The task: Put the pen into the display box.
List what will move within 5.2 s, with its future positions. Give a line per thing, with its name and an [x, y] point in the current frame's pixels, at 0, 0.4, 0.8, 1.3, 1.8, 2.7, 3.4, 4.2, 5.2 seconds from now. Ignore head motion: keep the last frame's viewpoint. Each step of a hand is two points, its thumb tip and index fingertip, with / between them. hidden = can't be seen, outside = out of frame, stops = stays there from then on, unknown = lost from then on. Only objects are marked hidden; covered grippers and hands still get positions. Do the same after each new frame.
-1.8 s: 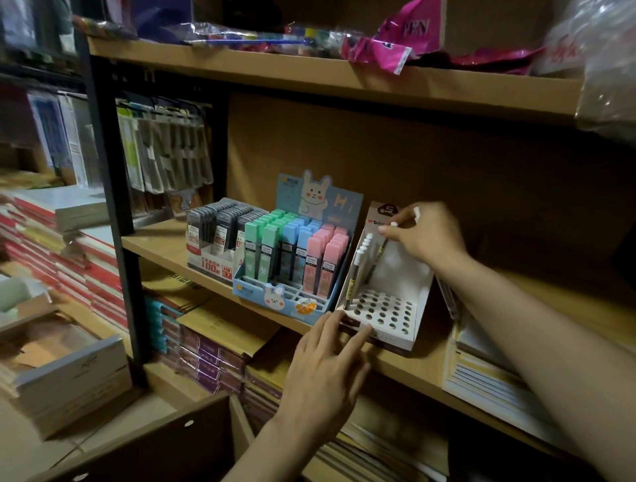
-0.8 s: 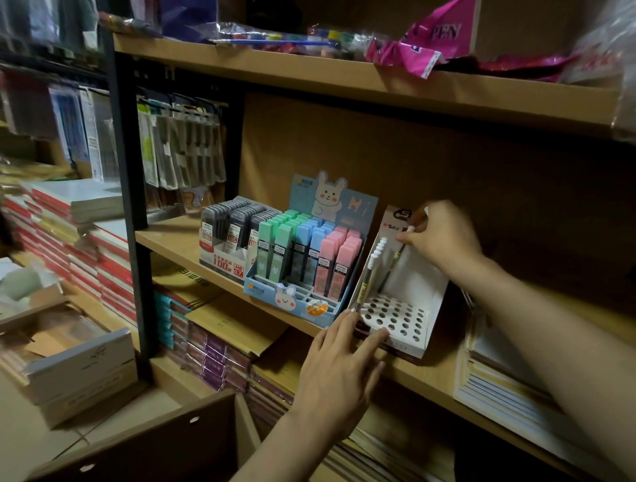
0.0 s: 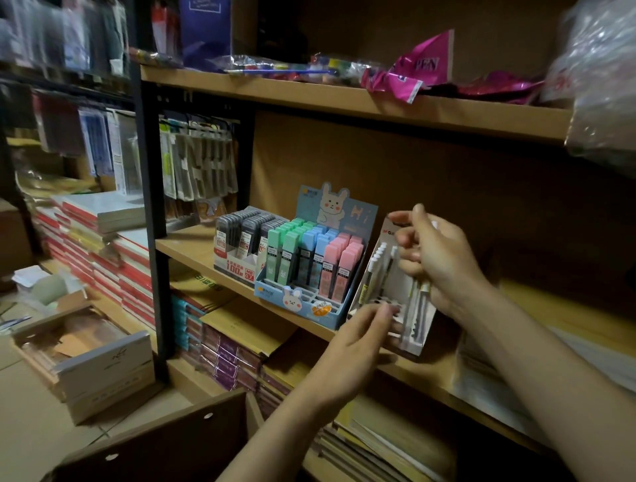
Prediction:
white-capped pen: [410, 308] [389, 287] [407, 261] [393, 264] [384, 267] [387, 269] hidden hidden hidden
white-capped pen: [421, 308] [378, 285] [347, 287] [365, 298] [361, 298] [403, 265] [384, 274] hidden hidden
left hand: [392, 311]/[407, 311] [382, 313]/[398, 322] [348, 309]/[359, 305] [359, 315]/[369, 315] [359, 312]/[366, 317] [377, 324]/[368, 299] [381, 350]/[377, 316] outside/[217, 476] outside
right hand: [417, 208]/[390, 220] [385, 239]/[384, 228] [417, 235]/[419, 222] [402, 244]/[406, 238] [387, 251]/[390, 241] [412, 246]/[420, 233] [387, 254]/[392, 239] outside/[250, 472] outside

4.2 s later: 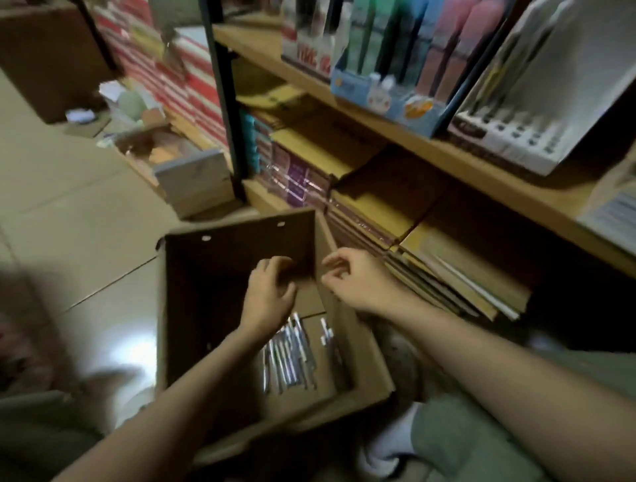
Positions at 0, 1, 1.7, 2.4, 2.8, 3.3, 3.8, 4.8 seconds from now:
bunch of white-capped pens: [288, 356] [287, 338] [287, 338] [264, 326] [286, 265] [389, 104] [415, 93] [412, 100]
white-capped pen: [329, 348] [312, 348] [310, 346] [305, 313] [348, 264] [550, 116] [562, 31] [540, 37]
white-capped pen: hidden [310, 334] [313, 332] [303, 294] [327, 241] [561, 76] outside [588, 69]
white-capped pen: hidden hidden hidden [288, 292] [305, 220] [417, 57] [438, 79] [443, 74]
left hand: [293, 285]/[290, 265] [299, 344]/[286, 336] [296, 339]/[290, 334] [279, 305]/[284, 310] [322, 226]/[322, 247] [427, 98]/[418, 125] [438, 116]/[442, 114] [445, 108]/[450, 115]
right hand: [319, 278]/[319, 265] [301, 348]/[310, 333] [300, 345]/[303, 341] [293, 297]/[286, 305] [329, 251]/[320, 253] [533, 60]/[511, 63] [575, 1]/outside [618, 15]/[562, 25]

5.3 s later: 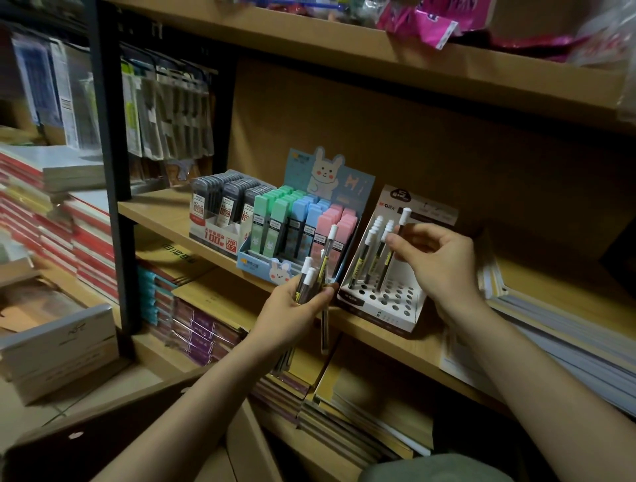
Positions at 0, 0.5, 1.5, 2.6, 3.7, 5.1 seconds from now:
bunch of white-capped pens: [302, 298] [301, 299] [303, 308] [305, 321] [317, 330] [332, 320]
white-capped pen: [392, 248] [378, 258] [375, 257] hidden hidden hidden
white-capped pen: [324, 263] [323, 262] [330, 264] [376, 262] stops
white-capped pen: hidden hidden [333, 282] [330, 275] [414, 231] [398, 240]
left hand: [330, 290]/[327, 297] [330, 286]/[332, 294] [337, 293]/[338, 308] [332, 294]/[331, 304] [341, 293]/[345, 300] [359, 288]/[377, 300]
right hand: [386, 239]/[392, 231] [370, 249]/[381, 239] [380, 250]/[387, 221] [381, 246]/[390, 228] [411, 220]/[419, 192] [345, 259]/[346, 257]

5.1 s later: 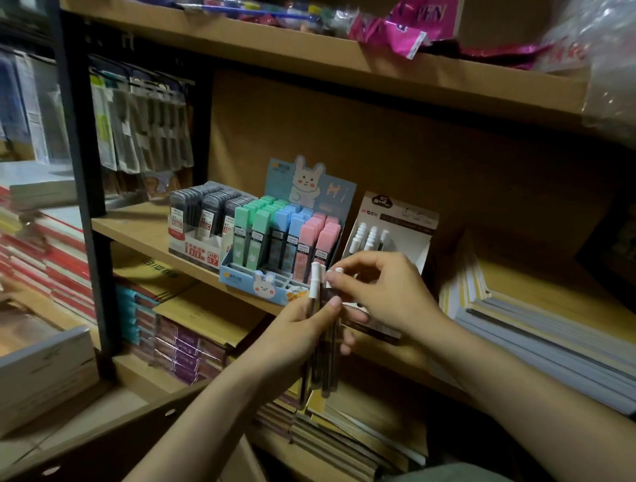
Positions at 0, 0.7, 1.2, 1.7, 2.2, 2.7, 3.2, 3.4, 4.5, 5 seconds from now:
bunch of white-capped pens: [318, 333] [288, 330] [291, 331] [303, 326] [302, 332] [301, 344] [296, 332] [298, 335] [284, 336] [296, 329]
white-capped pen: [335, 323] [403, 242] [384, 251] [374, 255] hidden hidden hidden hidden hidden hidden
white-capped pen: hidden hidden hidden [317, 306] [338, 302] [385, 252] [374, 260] [372, 264] hidden hidden
white-capped pen: hidden hidden hidden hidden hidden [315, 308] [316, 288] [317, 285] [395, 251] [380, 258]
left hand: [343, 298]/[362, 310] [308, 299]/[321, 298] [312, 302]/[327, 313] [328, 305]/[347, 294] [329, 295]/[351, 289] [326, 330]/[332, 319] [316, 306]/[344, 312] [319, 308]/[343, 313] [309, 302]/[318, 310] [314, 316]/[324, 297]
right hand: [329, 270]/[329, 267] [407, 214]/[423, 199] [387, 226]/[401, 223] [385, 223]/[385, 219] [347, 260]/[347, 246] [398, 225]/[405, 214] [381, 237]/[385, 226] [381, 244]/[382, 236] [396, 230]/[406, 205] [383, 238]/[393, 218]

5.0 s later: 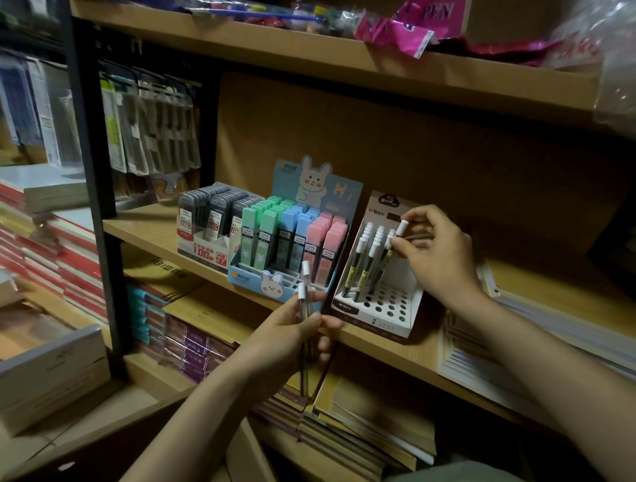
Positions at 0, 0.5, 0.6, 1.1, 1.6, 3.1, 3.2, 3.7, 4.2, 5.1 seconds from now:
white-capped pen: [388, 257] [380, 262] [379, 268] hidden hidden hidden hidden hidden hidden hidden
white-capped pen: [307, 298] [315, 294] [317, 293] [342, 286] [404, 255] [385, 250] hidden hidden hidden hidden
white-capped pen: hidden hidden hidden [319, 334] [297, 332] [327, 307] [331, 308] [397, 263] [384, 267] [381, 273]
left hand: [322, 315]/[332, 296] [327, 315]/[338, 301] [326, 315]/[340, 303] [344, 317]/[359, 299] [309, 295]/[326, 306] [330, 322]/[335, 307] [334, 321]/[340, 307] [362, 348]/[361, 294] stops
right hand: [390, 237]/[401, 217] [385, 252]/[390, 240] [385, 257]/[388, 245] [345, 257]/[350, 228] [408, 234]/[415, 212] [366, 269]/[363, 242] [345, 277]/[345, 237] [399, 245]/[414, 218] [387, 246]/[401, 227] [376, 257]/[391, 246]

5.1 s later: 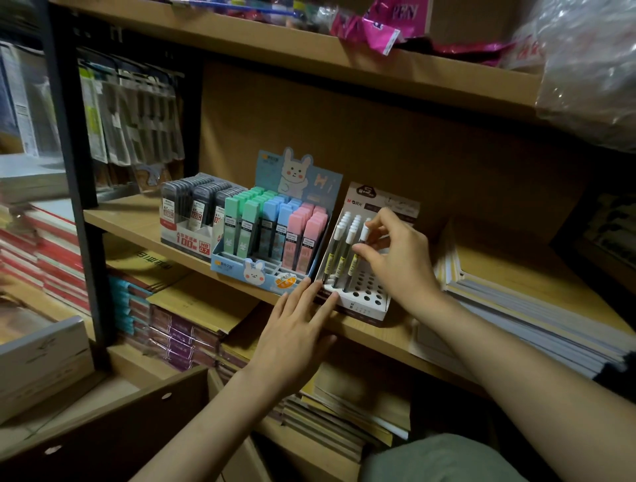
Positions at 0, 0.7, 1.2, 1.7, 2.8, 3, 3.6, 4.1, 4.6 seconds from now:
white-capped pen: hidden hidden outside outside outside outside [312, 333] [390, 235] [375, 238]
white-capped pen: hidden hidden outside outside outside [158, 468] [277, 298] [312, 290] [313, 300]
white-capped pen: hidden hidden outside outside outside [146, 465] [254, 273] [298, 274] [305, 283]
white-capped pen: hidden hidden hidden outside outside outside [235, 308] [281, 298] [291, 292]
left hand: [337, 331]/[337, 283] [330, 340]/[336, 292] outside outside outside [153, 467]/[163, 468] [279, 284]/[283, 287] [317, 281]/[321, 279] [320, 290]/[321, 289]
right hand: [353, 245]/[366, 233] [345, 245]/[346, 211] outside outside outside outside/[158, 471] [294, 316]/[310, 252] [379, 228]/[394, 193] [373, 227]/[381, 200]

